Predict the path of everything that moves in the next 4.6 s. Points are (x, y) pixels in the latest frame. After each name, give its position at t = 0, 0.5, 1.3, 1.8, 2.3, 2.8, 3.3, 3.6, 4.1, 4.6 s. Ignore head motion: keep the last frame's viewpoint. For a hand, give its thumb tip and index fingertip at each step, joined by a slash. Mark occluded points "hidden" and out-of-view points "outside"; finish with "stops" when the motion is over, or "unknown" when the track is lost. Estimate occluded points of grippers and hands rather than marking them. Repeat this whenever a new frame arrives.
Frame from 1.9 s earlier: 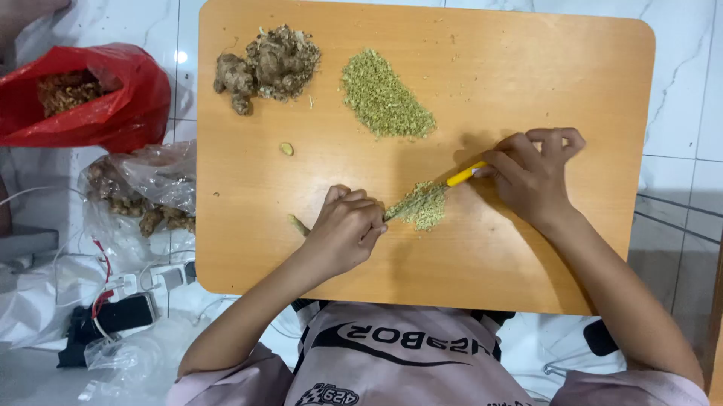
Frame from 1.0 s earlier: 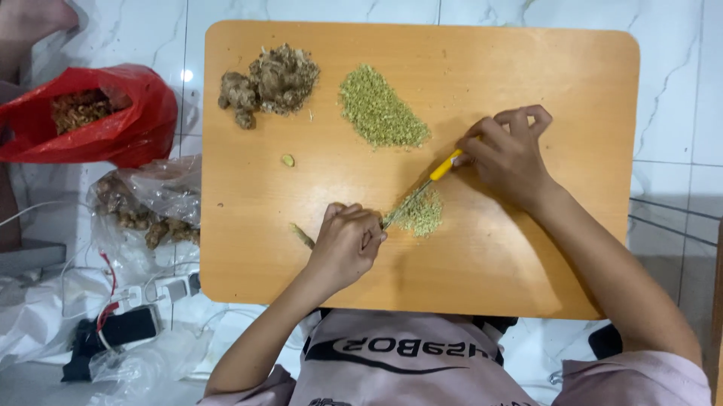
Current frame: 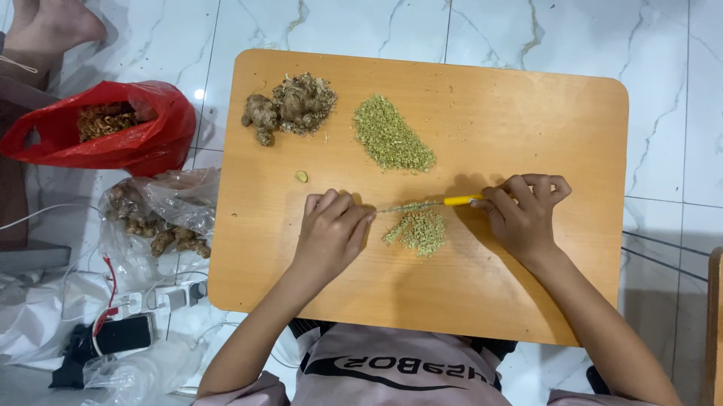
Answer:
yellow-handled knife: (438, 203) (437, 213) (449, 243) (453, 254) (441, 260) (442, 257) (445, 251) (450, 251) (452, 239) (451, 235)
left hand: (372, 217)/(373, 217) (374, 214)/(369, 221) (372, 218)/(386, 212) (392, 206)/(387, 218) (378, 223)/(387, 217) (381, 220)/(384, 218) (380, 229)/(383, 222) (393, 224)/(379, 231) (396, 229)/(383, 236) (395, 234)/(381, 238)
right hand: (475, 192)/(486, 194) (483, 200)/(483, 214) (490, 250)/(497, 262) (488, 272)/(498, 281) (473, 277)/(482, 279) (476, 268)/(481, 265) (483, 261)/(491, 262) (489, 261)/(501, 260) (495, 239)/(504, 249) (488, 230)/(500, 237)

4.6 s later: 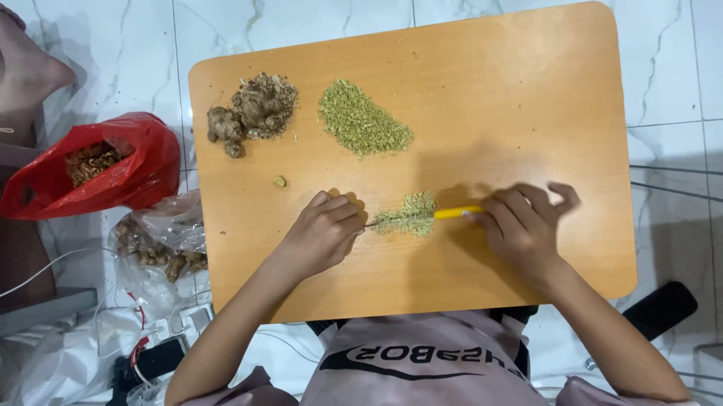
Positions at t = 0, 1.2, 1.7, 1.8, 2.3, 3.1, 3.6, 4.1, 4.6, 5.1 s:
yellow-handled knife: (432, 215) (433, 203) (431, 193) (431, 191) (429, 187) (430, 197) (433, 201) (429, 196) (459, 215) (441, 225)
long thin ginger slice: (315, 257) (315, 257) (315, 257) (315, 257) (315, 257) (315, 257) (315, 257) (315, 257) (315, 257) (323, 239)
left hand: (367, 226)/(354, 233) (368, 229)/(360, 236) (371, 227)/(361, 237) (369, 225)/(359, 235) (361, 217)/(352, 221) (347, 215)/(351, 212) (350, 217)/(353, 218) (350, 205)/(348, 210) (252, 254)/(245, 239) (298, 257)/(290, 241)
right hand: (470, 204)/(484, 208) (481, 180)/(484, 186) (475, 159)/(483, 173) (464, 159)/(480, 172) (464, 167)/(475, 167) (476, 174)/(479, 178) (469, 188)/(490, 184) (466, 184)/(473, 187) (504, 220)/(511, 217) (482, 240)/(486, 240)

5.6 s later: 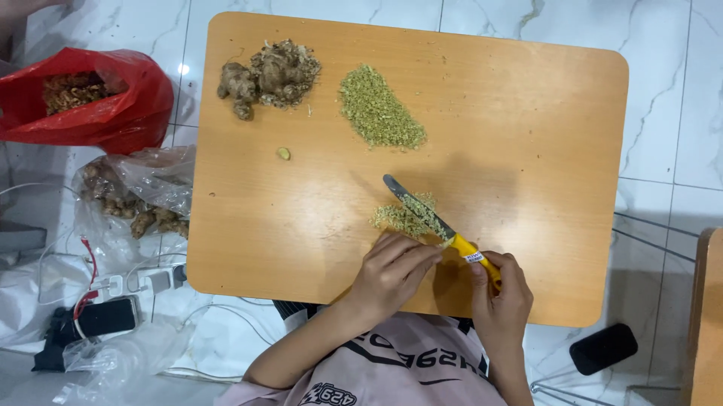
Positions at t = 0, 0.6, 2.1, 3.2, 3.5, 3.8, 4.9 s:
yellow-handled knife: (450, 237) (443, 238) (448, 241) (432, 246) (431, 244) (430, 246) (463, 263)
long thin ginger slice: (443, 245) (435, 235) (429, 258) (431, 249) (438, 259) (441, 249) (427, 237)
left hand: (435, 256)/(439, 247) (427, 242)/(428, 243) (423, 274)/(411, 272) (424, 263)/(416, 259) (431, 272)/(427, 267) (434, 264)/(428, 263) (424, 243)/(417, 255)
right hand: (475, 265)/(484, 257) (473, 273)/(481, 262) (479, 269)/(486, 248) (472, 275)/(468, 249) (466, 268)/(468, 247) (460, 270)/(468, 249) (494, 289)/(508, 277)

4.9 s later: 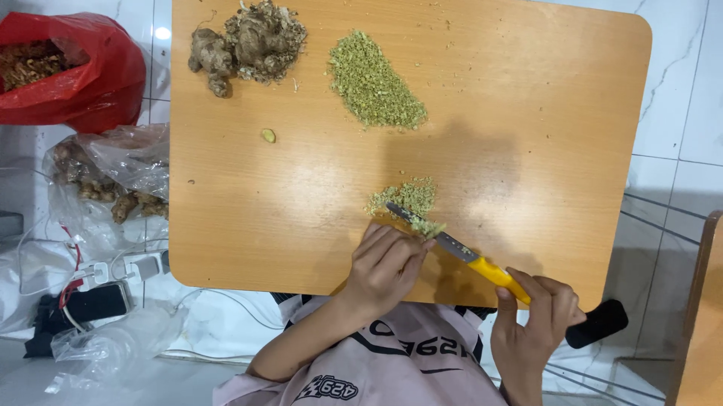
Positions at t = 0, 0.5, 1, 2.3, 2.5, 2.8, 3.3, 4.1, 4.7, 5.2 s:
yellow-handled knife: (465, 255) (495, 268) (457, 243) (505, 252) (512, 251) (502, 269) (492, 276) (515, 272) (468, 262) (440, 241)
long thin ginger slice: (432, 233) (402, 209) (448, 243) (396, 205) (402, 210) (414, 241) (404, 234) (379, 233) (325, 225) (334, 231)
left hand: (428, 239)/(420, 253) (396, 205)/(394, 217) (437, 254)/(434, 256) (389, 209)/(380, 216) (392, 221)/(371, 222) (406, 260)/(400, 269) (399, 254)/(397, 262) (372, 243)/(365, 250) (322, 241)/(309, 237) (333, 243)/(326, 238)
right hand: (498, 283)/(513, 270) (524, 299)/(541, 289) (488, 273)/(504, 255) (528, 280)/(541, 271) (539, 284)/(544, 273) (542, 292)/(537, 295) (536, 297)/(535, 294) (556, 291)/(555, 287) (503, 273)/(504, 266) (472, 253)/(472, 247)

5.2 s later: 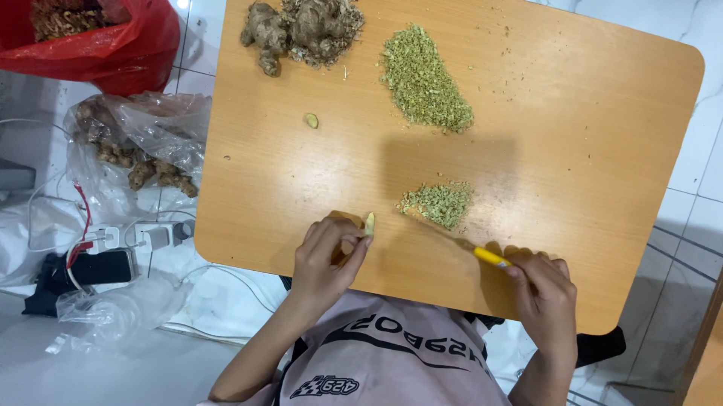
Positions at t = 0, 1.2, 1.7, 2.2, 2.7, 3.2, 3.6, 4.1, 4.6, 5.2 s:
yellow-handled knife: (470, 248) (531, 230) (519, 215) (530, 220) (526, 248) (539, 269) (522, 268) (513, 270) (456, 268) (450, 277)
long thin ginger slice: (369, 226) hidden hidden (366, 231) (375, 228) (395, 226) (397, 228) (389, 231) stops
left hand: (367, 239)/(362, 233) (439, 225)/(454, 206) (379, 222)/(393, 217) (344, 236)/(350, 232) (372, 241)/(367, 225) (395, 235)/(392, 229) (415, 242)/(388, 197) (382, 238)/(381, 226) (390, 260)/(395, 257) (390, 241)/(389, 205)
right hand: (503, 264)/(503, 258) (568, 261)/(564, 260) (560, 235)/(562, 236) (571, 241)/(571, 243) (564, 271)/(564, 274) (561, 309)/(567, 297) (514, 296)/(510, 280) (511, 297)/(510, 281) (477, 292)/(485, 281) (471, 301)/(477, 287)

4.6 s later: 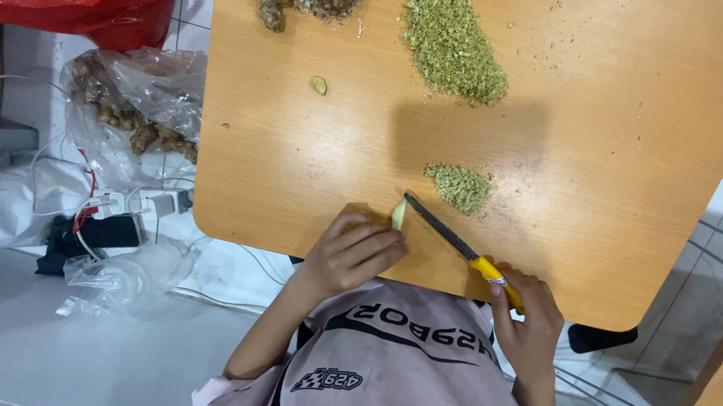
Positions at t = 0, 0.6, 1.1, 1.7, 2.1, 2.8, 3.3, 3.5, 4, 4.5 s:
yellow-handled knife: (471, 257) (463, 266) (495, 273) (476, 267) (473, 251) (522, 271) (469, 267) (460, 267) (454, 268) (451, 274)
long thin ginger slice: (399, 215) (399, 222) (399, 218) (330, 191) (363, 214) (405, 233) (407, 224) (407, 222) (411, 221) (418, 212)
left hand: (399, 249)/(405, 245) (400, 228)/(400, 188) (395, 229)/(391, 217) (330, 201)/(313, 191) (357, 225)/(357, 230) (402, 263)/(404, 262) (413, 241)/(404, 212) (415, 238)/(402, 214) (422, 232)/(404, 212) (424, 223)/(412, 209)
right hand: (492, 285)/(502, 273) (485, 292)/(493, 279) (517, 301)/(530, 288) (499, 289)/(509, 281) (496, 274)/(504, 265) (542, 294)/(556, 288) (487, 302)/(506, 284) (476, 301)/(489, 284) (471, 300)/(483, 282) (466, 304)/(478, 287)

